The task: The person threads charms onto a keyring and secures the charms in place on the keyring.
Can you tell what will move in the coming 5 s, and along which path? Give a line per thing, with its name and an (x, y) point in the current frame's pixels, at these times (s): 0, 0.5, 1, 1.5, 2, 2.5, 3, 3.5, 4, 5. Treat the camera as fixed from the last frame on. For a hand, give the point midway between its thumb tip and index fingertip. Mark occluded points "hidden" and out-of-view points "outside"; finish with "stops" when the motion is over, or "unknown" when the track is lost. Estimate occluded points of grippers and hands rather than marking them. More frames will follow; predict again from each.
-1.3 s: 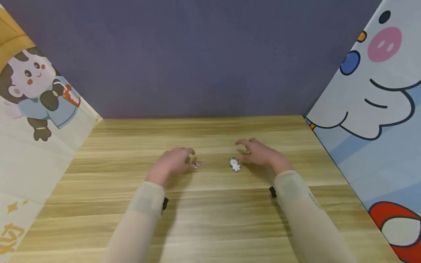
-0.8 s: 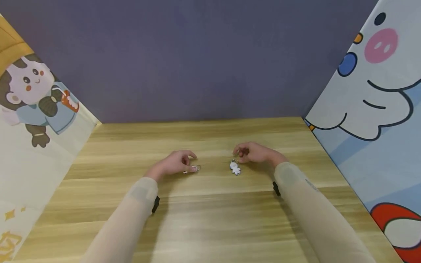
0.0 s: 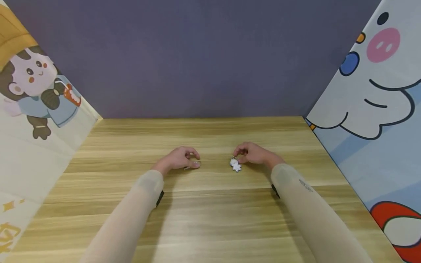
metal keyring with key: (195, 164) (193, 165) (192, 167) (191, 164) (193, 164) (199, 151) (205, 146) (211, 152) (214, 153) (216, 154)
white cartoon charm: (236, 164) (236, 165) (235, 165) (237, 164) (238, 155) (240, 148) (233, 148) (230, 153) (226, 157) (228, 158)
left hand: (201, 163) (200, 165) (198, 168) (198, 166) (197, 168) (201, 152) (206, 147) (210, 150) (214, 151) (217, 152)
right hand: (238, 160) (239, 161) (238, 159) (240, 150) (239, 140) (235, 138) (228, 140) (224, 144) (219, 148) (220, 152)

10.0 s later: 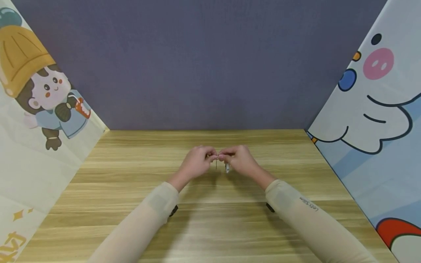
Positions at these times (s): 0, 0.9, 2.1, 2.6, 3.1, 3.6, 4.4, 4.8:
left hand: (219, 158) (219, 156) (219, 153) (221, 156) (222, 153) (223, 151) (224, 151) (224, 156)
right hand: (219, 157) (222, 154) (223, 154) (225, 158) (226, 155) (227, 152) (228, 151) (228, 156)

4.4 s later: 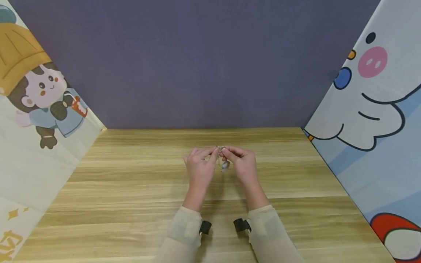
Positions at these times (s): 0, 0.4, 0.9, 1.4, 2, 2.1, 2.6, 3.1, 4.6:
metal keyring with key: (219, 154) (218, 154) (219, 156) (219, 159) (218, 159) (218, 159) (217, 158) (216, 155) (210, 160)
white cartoon charm: (225, 165) (227, 167) (225, 169) (225, 169) (223, 171) (223, 171) (223, 171) (221, 165) (215, 170)
left hand: (220, 149) (220, 154) (219, 154) (218, 154) (218, 155) (218, 155) (218, 155) (215, 152) (210, 154)
right hand: (224, 149) (224, 154) (224, 154) (224, 155) (223, 156) (223, 156) (222, 156) (219, 154) (215, 157)

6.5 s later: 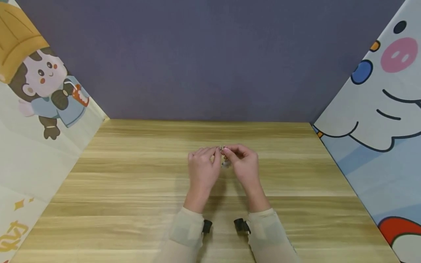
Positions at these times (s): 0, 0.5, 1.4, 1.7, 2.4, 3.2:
metal keyring with key: (220, 150) (219, 151) (214, 155) (212, 163) (206, 161) (203, 169)
white cartoon charm: (226, 163) (227, 163) (232, 165) (235, 164) (233, 157) (230, 167)
left hand: (221, 149) (220, 149) (217, 152) (213, 162) (207, 168) (206, 172)
right hand: (226, 150) (226, 150) (222, 162) (229, 167) (231, 158) (229, 170)

